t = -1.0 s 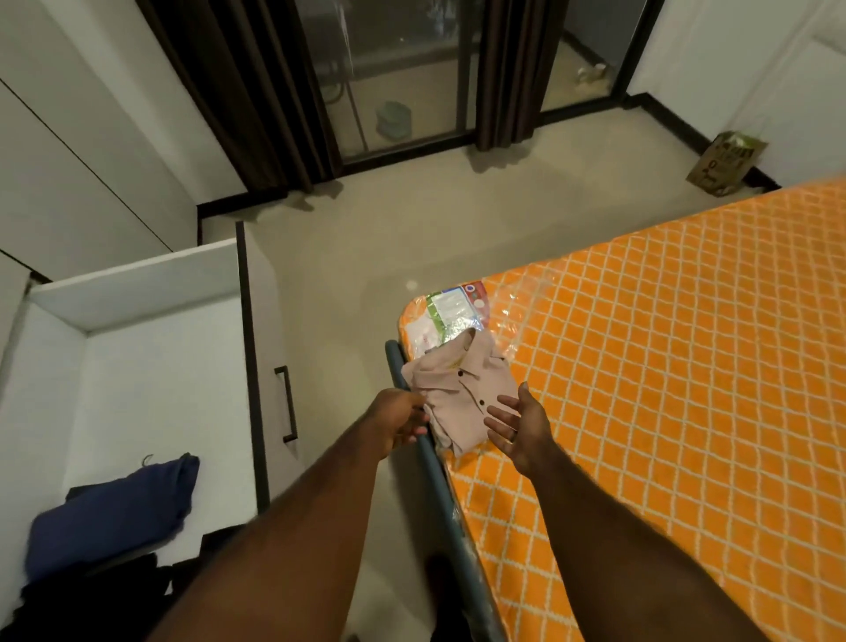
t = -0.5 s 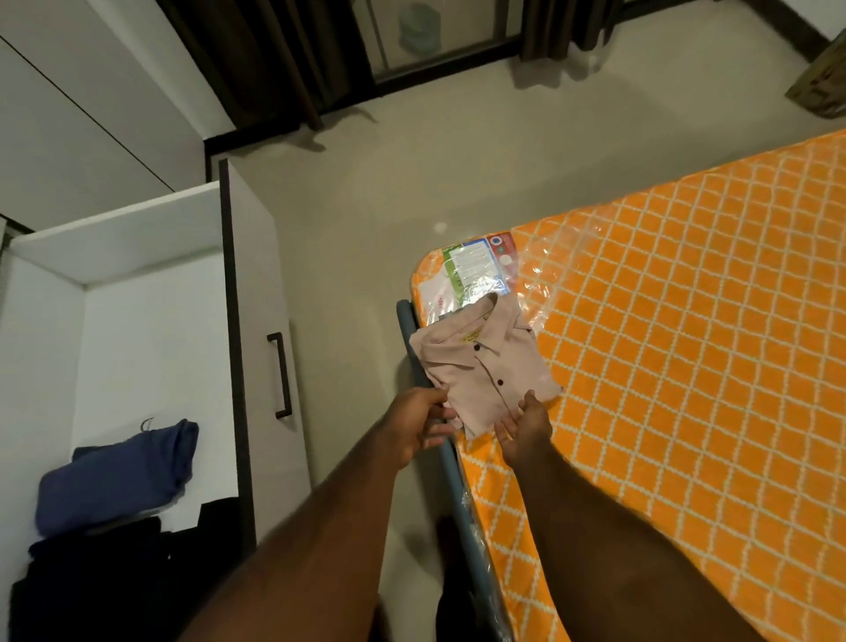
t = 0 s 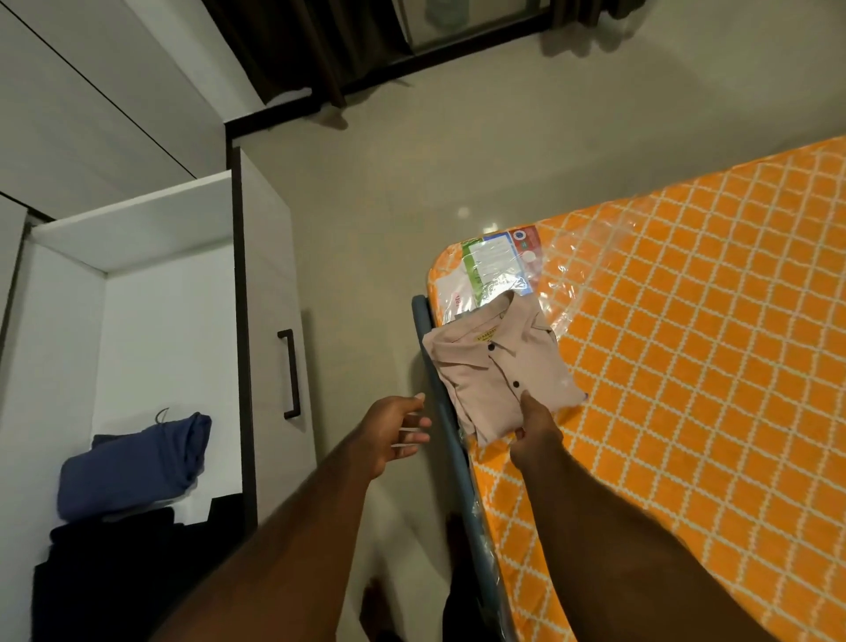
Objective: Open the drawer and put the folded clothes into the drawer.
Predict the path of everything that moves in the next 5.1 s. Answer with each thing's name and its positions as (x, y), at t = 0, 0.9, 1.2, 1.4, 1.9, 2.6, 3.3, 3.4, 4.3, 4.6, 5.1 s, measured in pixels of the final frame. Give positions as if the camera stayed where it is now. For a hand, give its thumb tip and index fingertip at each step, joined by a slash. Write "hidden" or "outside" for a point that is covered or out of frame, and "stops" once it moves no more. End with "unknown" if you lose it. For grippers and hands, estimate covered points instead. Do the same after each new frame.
folded pink shirt: (501, 367) (431, 350) (337, 359) (217, 364) (183, 412) (216, 424) stops
folded green patterned shirt: hidden hidden (494, 364) (494, 364) (494, 364) (494, 364) (494, 364) (494, 364) (471, 337) (339, 277) (101, 342)
left hand: (423, 399)/(426, 412) (340, 380)/(386, 370) (206, 342)/(290, 352) (122, 369)/(164, 363) (130, 420)/(137, 421) (162, 441)/(165, 432) (238, 319)/(245, 329) (325, 335)/(325, 341) (406, 409)/(419, 433) (306, 316)/(349, 321) (29, 352)/(58, 350)
right hand: (517, 390)/(521, 406) (465, 355)/(454, 345) (369, 368)/(368, 352) (247, 362)/(250, 340) (185, 400)/(217, 375) (210, 419)/(228, 404) (396, 358)/(386, 358) (435, 369)/(425, 370) (476, 346)/(480, 341) (361, 281)/(345, 271) (112, 340)/(116, 319)

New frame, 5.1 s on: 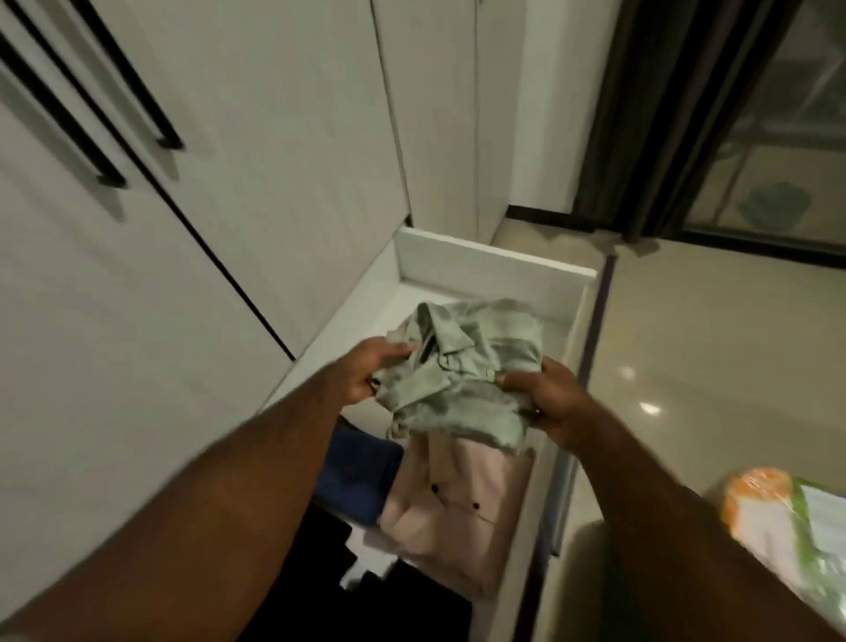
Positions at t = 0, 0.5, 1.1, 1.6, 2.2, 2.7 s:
folded green patterned shirt: (463, 371) (372, 377) stops
white drawer with black handle: (423, 443) (423, 443) (423, 443) (423, 443) (391, 466) (341, 426)
left hand: (417, 346)/(422, 352) (346, 365)/(338, 353) (399, 419)/(389, 396) outside/(529, 591) outside/(528, 602) (357, 602)/(353, 590)
right hand: (494, 384)/(497, 364) (404, 391)/(399, 386) (455, 397)/(453, 384) (598, 626)/(578, 610) outside (380, 589)/(330, 611)

